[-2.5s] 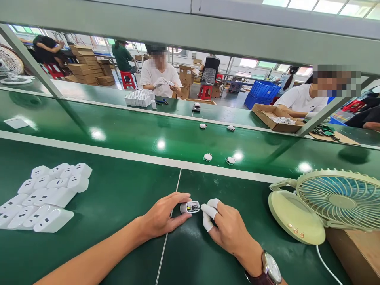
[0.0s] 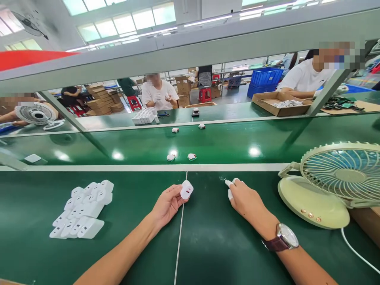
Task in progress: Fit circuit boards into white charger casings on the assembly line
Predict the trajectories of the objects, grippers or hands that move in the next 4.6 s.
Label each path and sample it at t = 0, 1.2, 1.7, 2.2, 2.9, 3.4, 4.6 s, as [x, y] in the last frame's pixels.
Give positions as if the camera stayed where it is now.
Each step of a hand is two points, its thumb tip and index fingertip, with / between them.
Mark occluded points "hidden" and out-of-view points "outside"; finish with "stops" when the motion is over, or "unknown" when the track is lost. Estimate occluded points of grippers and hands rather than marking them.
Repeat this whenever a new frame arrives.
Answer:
white charger casing: [186, 190] [105, 156] stops
black tweezers: [226, 180] [250, 192] stops
white charger casing: hidden hidden hidden [124, 216] [192, 196] [191, 198] [193, 206]
circuit board with white pad: [192, 157] [211, 205] hidden hidden [199, 207] [198, 196] [192, 208]
left hand: [184, 185]/[182, 190] [212, 209]/[214, 186] [101, 223]/[104, 212] [122, 224]/[127, 210] [195, 203]/[196, 188] [196, 208]/[195, 189] [197, 212]/[197, 190]
right hand: [235, 191]/[228, 186] [225, 197]/[218, 197] unknown

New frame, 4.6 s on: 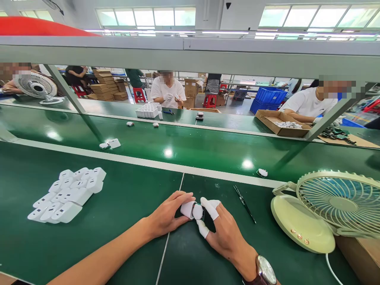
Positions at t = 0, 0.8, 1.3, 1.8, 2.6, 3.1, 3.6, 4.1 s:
black tweezers: [245, 204] [245, 204] [245, 204] [245, 204] [245, 204] [245, 204] [245, 204] [241, 195]
white charger casing: [187, 209] [189, 209] [189, 209] [190, 211] [190, 211] [193, 208] [194, 206] [192, 209]
left hand: [189, 216]/[194, 194] [191, 214]/[195, 194] [190, 214]/[195, 194] [190, 214]/[195, 195] [190, 219]/[195, 198] [187, 213]/[193, 207] [188, 213]/[192, 214] [188, 214]/[189, 204]
right hand: [204, 215]/[202, 197] [206, 217]/[202, 197] [205, 217]/[201, 198] [205, 217]/[200, 199] [197, 221]/[192, 212] [202, 215]/[189, 207] [201, 214]/[192, 210] [243, 198]/[241, 200]

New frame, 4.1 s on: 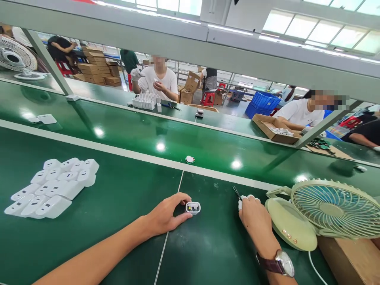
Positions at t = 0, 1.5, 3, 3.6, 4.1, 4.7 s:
black tweezers: [239, 196] [202, 208] [229, 195] [234, 205] stops
white charger casing: [193, 207] [193, 207] [211, 207] [209, 204] [173, 149] [102, 133]
left hand: [188, 213]/[190, 203] [191, 213]/[193, 204] [193, 212]/[197, 210] [189, 192]/[180, 194] [170, 150]/[168, 145] [120, 144]/[117, 140]
right hand: [241, 199]/[238, 200] [213, 215]/[207, 215] [237, 203]/[232, 202] [213, 209]/[207, 204] [208, 214]/[201, 211] [209, 214]/[201, 208]

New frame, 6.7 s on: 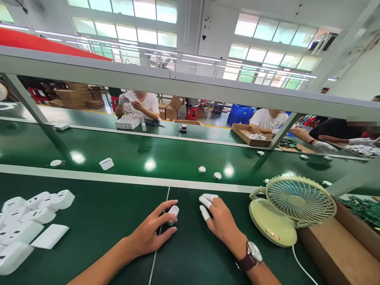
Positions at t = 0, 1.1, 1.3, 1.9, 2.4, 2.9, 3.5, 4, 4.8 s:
white charger casing: [173, 213] [157, 221] [156, 224] [159, 224] [158, 221] [166, 223] [168, 224] [172, 225] [173, 223]
circuit board with white pad: [217, 175] [179, 215] [179, 217] [176, 220] [175, 218] [176, 225] stops
left hand: [172, 225]/[175, 224] [167, 226]/[174, 206] [167, 222]/[175, 211] [171, 225]/[176, 216] [167, 236]/[173, 203] [169, 232]/[176, 208] [169, 231]/[175, 207] [171, 235]/[176, 208] [171, 234]/[174, 234]
right hand: [205, 206]/[198, 197] [189, 221]/[178, 209] [191, 224]/[178, 211] [190, 227]/[177, 214] [184, 226]/[176, 213] [187, 232]/[181, 214] [186, 231]/[179, 211] [180, 238]/[180, 215] [183, 235]/[173, 228]

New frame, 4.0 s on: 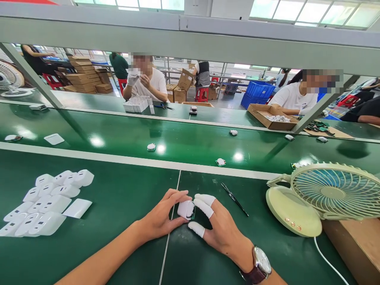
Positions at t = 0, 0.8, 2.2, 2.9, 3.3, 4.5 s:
white charger casing: [185, 209] [180, 201] [191, 202] [197, 218] [174, 179] [107, 151]
circuit board with white pad: [220, 162] [220, 162] [220, 162] [220, 162] [220, 162] [185, 221]
left hand: [184, 216]/[188, 192] [184, 216]/[187, 216] [187, 211]/[186, 211] [188, 201]/[185, 211] [169, 173]/[164, 175] [177, 213]/[179, 191]
right hand: [193, 220]/[193, 200] [195, 217]/[185, 211] [193, 219]/[191, 200] [193, 217]/[193, 200] [196, 214]/[193, 197] [202, 212]/[194, 200]

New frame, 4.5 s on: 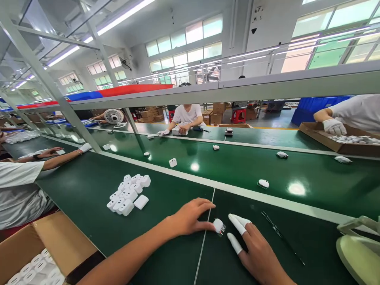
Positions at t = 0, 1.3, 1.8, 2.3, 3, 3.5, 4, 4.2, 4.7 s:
white charger casing: [141, 202] [157, 194] [209, 211] [214, 213] [214, 215] [217, 216] [213, 221] [216, 225] [216, 228]
circuit board with white pad: [219, 226] [235, 237] [243, 235] [244, 224] [237, 217] [237, 210] [233, 208] [228, 209] [225, 210]
left hand: [211, 227]/[214, 206] [159, 195]/[163, 189] [208, 215]/[215, 205] [213, 218]/[220, 209] [214, 223]/[219, 208] [214, 224]/[217, 204] [213, 234]/[219, 216] [219, 231]/[224, 216] [217, 229]/[224, 219]
right hand: [237, 233]/[228, 218] [228, 238]/[217, 226] [230, 234]/[226, 225] [236, 234]/[230, 225] [235, 232]/[229, 221] [237, 228]/[231, 213] [235, 230]/[232, 215] [232, 234]/[230, 217] [231, 235]/[227, 215]

